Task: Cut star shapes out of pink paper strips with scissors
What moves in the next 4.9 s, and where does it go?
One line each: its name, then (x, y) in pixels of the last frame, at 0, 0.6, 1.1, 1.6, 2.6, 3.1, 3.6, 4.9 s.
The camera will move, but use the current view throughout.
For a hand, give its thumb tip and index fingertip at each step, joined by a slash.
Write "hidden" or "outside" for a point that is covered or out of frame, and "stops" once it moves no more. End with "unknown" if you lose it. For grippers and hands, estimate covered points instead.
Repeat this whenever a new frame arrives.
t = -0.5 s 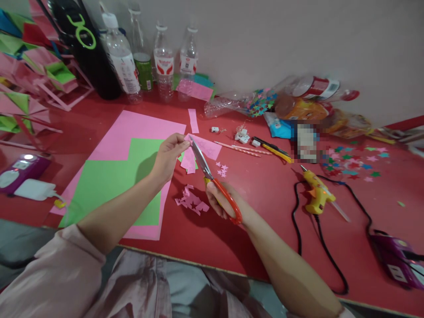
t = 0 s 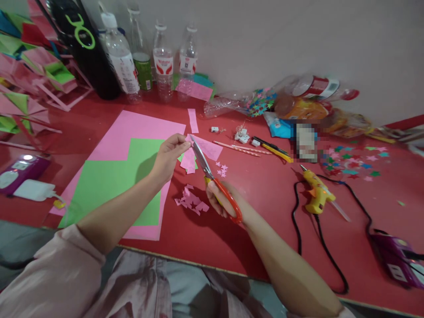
pink paper strip with star cutouts: (205, 147) (201, 148) (192, 150) (191, 144) (190, 146) stops

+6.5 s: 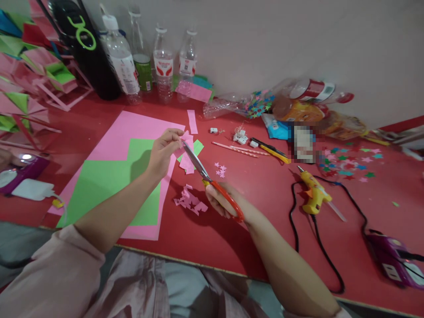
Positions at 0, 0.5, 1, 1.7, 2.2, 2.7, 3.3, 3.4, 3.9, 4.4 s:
red and yellow scissors: (209, 179) (210, 178) (208, 178) (207, 179) (219, 169) (234, 163) (258, 158) (257, 158) (239, 163) (241, 162)
pink paper strip with star cutouts: (185, 148) (185, 150) (187, 152) (188, 153) (191, 155) (214, 172) (232, 164) (232, 163) (219, 168) (215, 174)
left hand: (180, 144)/(180, 146) (184, 142)/(184, 146) (187, 142)/(185, 147) (186, 143)/(184, 148) (190, 147)/(189, 151) (210, 164)/(205, 168) (213, 170)/(211, 168) (214, 171)/(212, 167) (215, 172)/(211, 173) (215, 175)/(212, 178)
right hand: (204, 183)/(216, 204) (205, 180)/(211, 199) (203, 180)/(207, 200) (199, 181)/(208, 199) (209, 172)/(213, 185) (218, 172)/(223, 175) (238, 164)/(241, 171) (238, 164)/(240, 170) (222, 167)/(224, 174) (224, 165)/(226, 172)

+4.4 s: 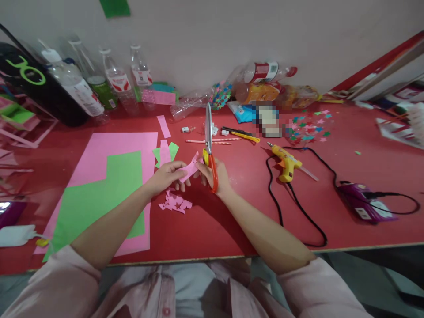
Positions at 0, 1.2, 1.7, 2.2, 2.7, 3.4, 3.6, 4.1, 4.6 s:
red and yellow scissors: (209, 152) (192, 168) (192, 168) (191, 168) (191, 169) (191, 169) (192, 169) (189, 167) (187, 168)
pink paper strip with star cutouts: (189, 169) (167, 144) stops
left hand: (190, 171)/(188, 173) (168, 150)/(165, 155) (167, 150)/(165, 155) (167, 149)/(162, 153) (166, 150)/(161, 153) (167, 150)/(161, 154) (167, 150)/(162, 154) (166, 148)/(163, 156) (166, 148)/(164, 157)
right hand: (195, 159)/(199, 165) (183, 178)/(200, 182) (185, 173)/(198, 183) (184, 173)/(197, 183) (184, 173)/(198, 183) (185, 174)/(199, 184) (185, 174)/(199, 184) (186, 170)/(193, 186) (183, 170)/(190, 188)

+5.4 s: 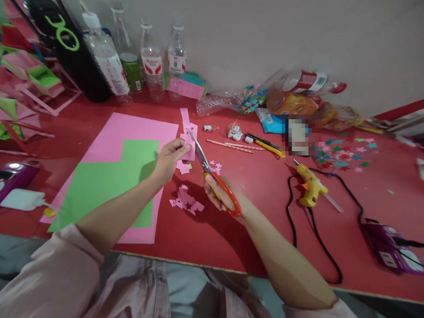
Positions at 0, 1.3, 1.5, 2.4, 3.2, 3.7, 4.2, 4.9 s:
pink paper strip with star cutouts: (189, 141) (182, 136) (182, 136) (180, 136) (179, 135) (182, 137) stops
left hand: (192, 146)/(187, 153) (184, 140)/(180, 144) (184, 141)/(179, 145) (183, 141)/(177, 146) (180, 140)/(178, 146) (181, 140)/(182, 146) (183, 143)/(183, 147) (182, 144)/(181, 149)

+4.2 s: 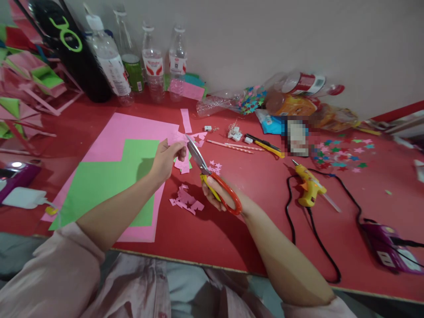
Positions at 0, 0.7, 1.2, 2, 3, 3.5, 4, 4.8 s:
pink paper strip with star cutouts: (183, 139) (183, 138) (185, 139) (185, 139) (182, 130) (183, 131) stops

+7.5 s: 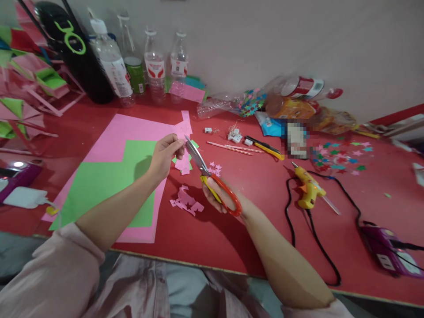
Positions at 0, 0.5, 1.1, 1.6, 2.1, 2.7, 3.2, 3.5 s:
pink paper strip with star cutouts: (184, 133) (183, 133) (182, 133) (182, 133) (185, 134) (187, 136) (188, 139) (188, 142)

